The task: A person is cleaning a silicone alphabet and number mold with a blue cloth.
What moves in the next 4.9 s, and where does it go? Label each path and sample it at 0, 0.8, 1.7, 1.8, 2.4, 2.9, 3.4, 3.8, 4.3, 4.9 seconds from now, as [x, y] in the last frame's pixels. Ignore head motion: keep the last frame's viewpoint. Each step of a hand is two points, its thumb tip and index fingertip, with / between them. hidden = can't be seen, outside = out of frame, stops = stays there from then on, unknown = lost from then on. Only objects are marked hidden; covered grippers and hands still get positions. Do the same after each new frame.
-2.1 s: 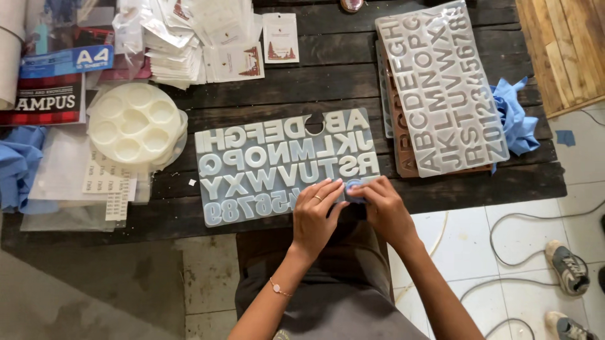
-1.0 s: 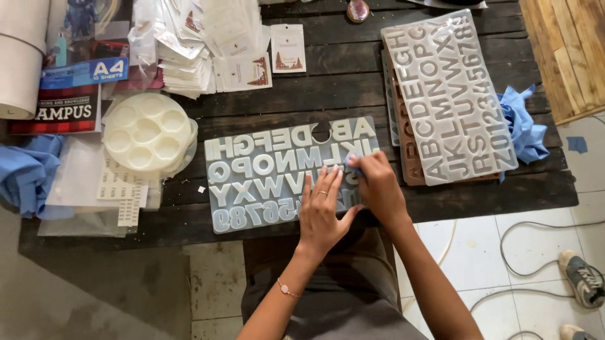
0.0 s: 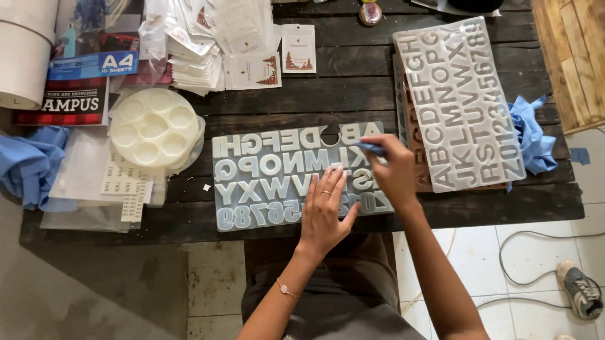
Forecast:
small blue cloth: [372, 148] [358, 147] [363, 157] [369, 162] [375, 151] [400, 155] [382, 166] [398, 169] [388, 168] [395, 133]
left hand: [362, 205]/[346, 173] [370, 213]/[346, 173] [377, 214]/[354, 166] [378, 213]/[353, 166] [375, 217]/[354, 166] stops
right hand: [362, 150]/[359, 143] [353, 155]/[347, 146] [371, 158]/[357, 154] [377, 164]/[362, 159] [378, 156]/[366, 146] [395, 163]/[384, 152] [392, 168]/[375, 159] [406, 173]/[388, 167] [389, 173]/[381, 162] [390, 140]/[385, 127]

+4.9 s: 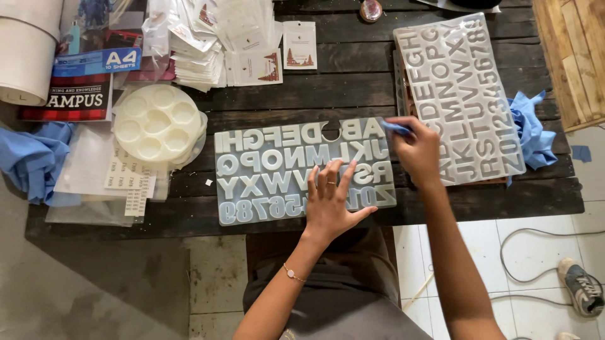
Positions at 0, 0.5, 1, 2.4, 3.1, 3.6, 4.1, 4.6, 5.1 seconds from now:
small blue cloth: [395, 128] [373, 147] [362, 130] [391, 179] [400, 183] [362, 206] [365, 226] [355, 157] [355, 178]
left hand: [373, 212]/[354, 161] [374, 211]/[355, 162] [374, 212]/[356, 163] [287, 221]/[264, 183] stops
right hand: [390, 136]/[385, 123] [375, 150]/[363, 141] [368, 134]/[356, 125] [400, 182]/[383, 174] [405, 187]/[390, 177] [368, 213]/[355, 199] [366, 232]/[356, 221] [359, 161]/[349, 153] [358, 184]/[349, 174]

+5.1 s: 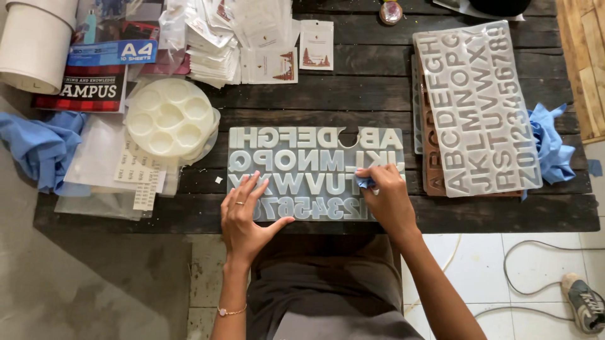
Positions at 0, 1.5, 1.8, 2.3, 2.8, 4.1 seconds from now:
small blue cloth: [364, 181] [344, 135] [336, 155] [327, 143] [353, 172] [282, 146]
translucent silicone alphabet mold: [317, 174] [314, 172] [313, 171] [313, 171] [318, 178] [331, 179]
left hand: [294, 220]/[268, 182] [331, 173]/[317, 145] [330, 174]/[317, 145] [330, 174]/[316, 145] [270, 163]/[267, 153] [265, 149]/[267, 152]
right hand: [367, 187]/[358, 177] [347, 140]/[339, 131] [342, 157]/[332, 152] [332, 145]/[321, 138] [357, 177]/[342, 169] [292, 147]/[276, 140]

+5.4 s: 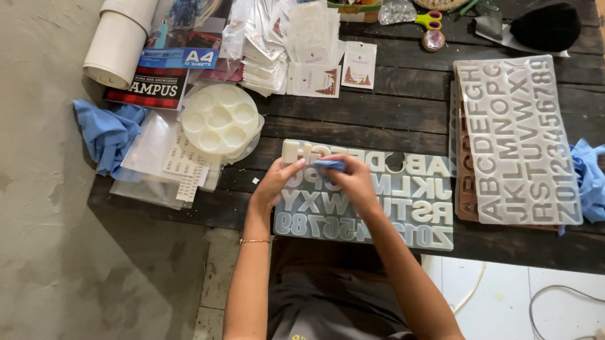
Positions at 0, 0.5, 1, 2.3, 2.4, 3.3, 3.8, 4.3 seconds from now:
small blue cloth: [329, 164] [362, 153] [342, 163] [335, 167] [324, 181] [334, 180] [294, 180] [300, 194]
left hand: [307, 158]/[309, 159] [309, 159]/[310, 161] [310, 159]/[311, 160] [305, 154]/[307, 160] [304, 155]/[306, 161] [294, 148]/[303, 156] [284, 144]/[306, 161] [286, 140]/[307, 155]
right hand: [325, 174]/[321, 159] [355, 158]/[356, 146] [354, 164]/[338, 159] [336, 173]/[325, 167] [330, 181]/[319, 175] [333, 188]/[323, 178] [301, 184]/[292, 178] [310, 199]/[294, 195]

